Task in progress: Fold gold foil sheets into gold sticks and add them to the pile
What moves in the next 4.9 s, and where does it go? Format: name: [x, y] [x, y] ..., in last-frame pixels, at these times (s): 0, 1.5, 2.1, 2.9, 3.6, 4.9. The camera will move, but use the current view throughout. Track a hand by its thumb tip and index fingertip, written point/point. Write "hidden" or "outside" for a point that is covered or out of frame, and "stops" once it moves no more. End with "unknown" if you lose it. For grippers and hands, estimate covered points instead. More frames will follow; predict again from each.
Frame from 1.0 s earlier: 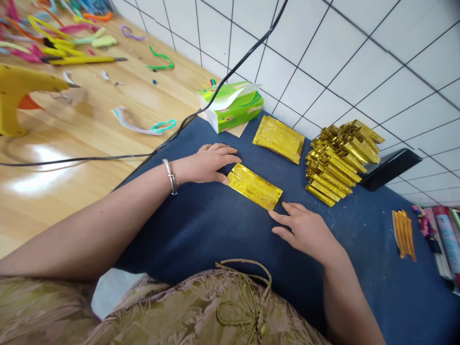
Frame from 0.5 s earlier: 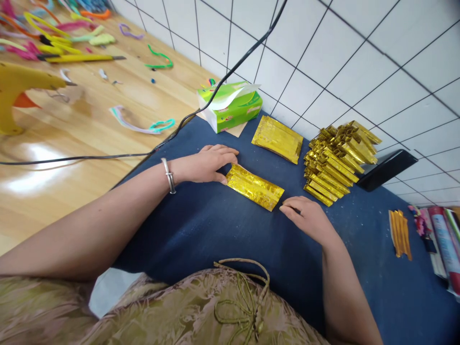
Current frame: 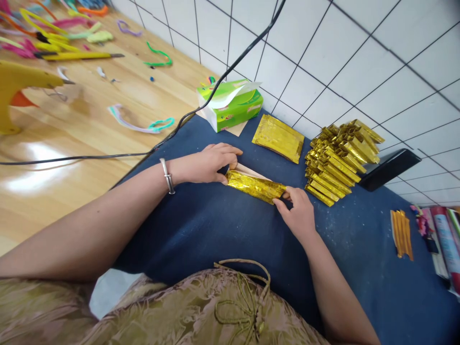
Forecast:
gold foil sheet: [255, 185] [247, 187] [247, 187] [245, 192] [251, 202] [253, 202]
left hand: [230, 181]/[231, 171] [224, 188]/[219, 193] [222, 185]/[229, 171] [224, 187]/[229, 183] [231, 220]/[243, 217] [245, 201]/[256, 194]
right hand: [277, 200]/[282, 191] [267, 209]/[263, 212] [263, 204]/[280, 182] [263, 205]/[260, 199] [272, 201]/[270, 189] [253, 223]/[256, 191]

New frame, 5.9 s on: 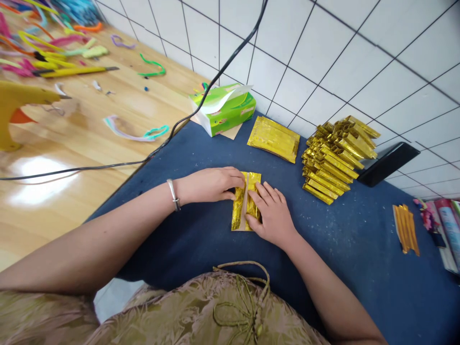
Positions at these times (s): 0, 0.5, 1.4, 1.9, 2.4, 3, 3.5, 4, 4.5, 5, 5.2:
gold foil sheet: [246, 201] [247, 201] [250, 191] stops
left hand: [238, 197]/[245, 192] [241, 203]/[245, 191] [242, 190]/[243, 185] [242, 191]/[243, 185] [241, 192]/[245, 185] [234, 183]/[239, 184] [238, 189]/[245, 185] [241, 190]/[246, 187] stops
right hand: [250, 215]/[249, 192] [254, 213]/[256, 192] [256, 209]/[255, 195] [260, 209]/[258, 197] [257, 211]/[255, 191] [258, 211]/[256, 192] [257, 211]/[256, 191] [257, 211]/[256, 191] [257, 211]/[255, 192] [249, 212]/[251, 194] [248, 212]/[250, 194]

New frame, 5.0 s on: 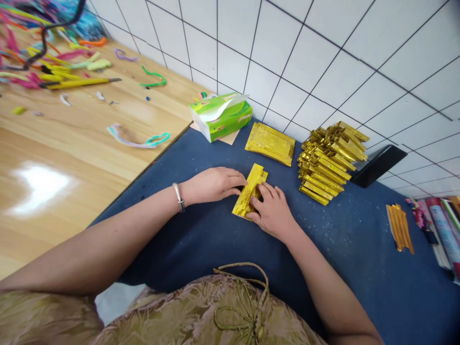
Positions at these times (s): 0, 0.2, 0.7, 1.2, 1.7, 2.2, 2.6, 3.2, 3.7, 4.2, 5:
left hand: [241, 193]/[247, 187] [240, 193]/[247, 189] [233, 189]/[243, 183] [236, 191]/[242, 186] [238, 192]/[244, 187] [238, 197]/[243, 190] [239, 203]/[243, 190] [236, 202]/[244, 189] [240, 202]/[244, 188] stops
right hand: [247, 214]/[249, 196] [247, 214]/[248, 196] [246, 214]/[246, 192] [245, 208]/[244, 192] [245, 206]/[243, 194] [247, 206]/[244, 195] [247, 207]/[245, 196] [255, 201]/[251, 191] [249, 205]/[248, 191] [251, 204]/[249, 194] [256, 201]/[254, 186]

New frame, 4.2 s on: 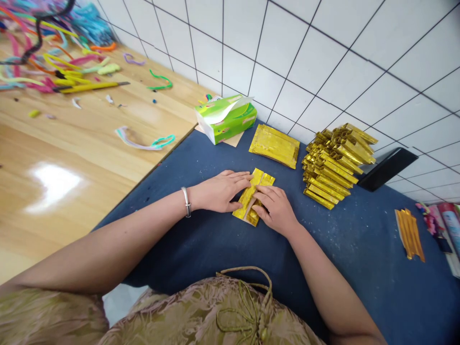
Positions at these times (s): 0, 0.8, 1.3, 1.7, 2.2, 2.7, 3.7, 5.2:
left hand: [243, 205]/[252, 188] [243, 207]/[256, 191] [243, 207]/[258, 192] [244, 207]/[260, 194] [243, 208]/[260, 198] [242, 211]/[258, 199] [242, 218]/[261, 195] [237, 219]/[247, 209]
right hand: [255, 207]/[253, 196] [259, 204]/[258, 189] [262, 205]/[260, 190] [262, 206]/[260, 189] [262, 206]/[260, 189] [261, 209]/[263, 183] [254, 235]/[262, 197] [263, 222]/[258, 218]

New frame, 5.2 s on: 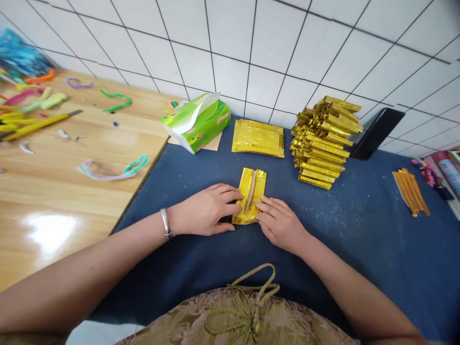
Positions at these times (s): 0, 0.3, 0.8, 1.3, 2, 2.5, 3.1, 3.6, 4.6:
left hand: [234, 227]/[242, 214] [234, 220]/[241, 216] [235, 215]/[241, 212] [239, 218]/[243, 215] [240, 215]/[244, 214] [242, 210]/[242, 211] [241, 209]/[241, 207] [237, 207]/[238, 208] [239, 228]/[247, 219]
right hand: [262, 222]/[256, 219] [261, 221]/[255, 218] [261, 219]/[257, 217] [258, 221]/[252, 215] [256, 217]/[253, 216] [256, 215]/[256, 217] [261, 213]/[259, 209] stops

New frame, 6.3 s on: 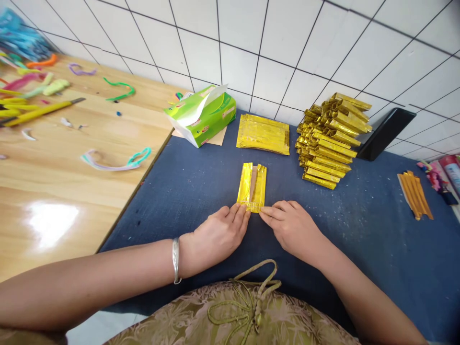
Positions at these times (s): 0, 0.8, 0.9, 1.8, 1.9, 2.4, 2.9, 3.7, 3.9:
gold foil sheet: [252, 188] [267, 200] [266, 202] [264, 217] [261, 217] [249, 212] stops
left hand: [237, 227]/[249, 215] [246, 210]/[248, 206] [246, 209]/[250, 205] [244, 207]/[254, 203] [243, 203]/[254, 200] [232, 193]/[246, 194] [228, 192]/[241, 193] [230, 193]/[242, 192] [230, 198]/[241, 192]
right hand: [272, 224]/[259, 215] [261, 238]/[250, 233] [277, 212]/[268, 203] [260, 211]/[254, 192] [262, 208]/[256, 190] [265, 208]/[258, 190] stops

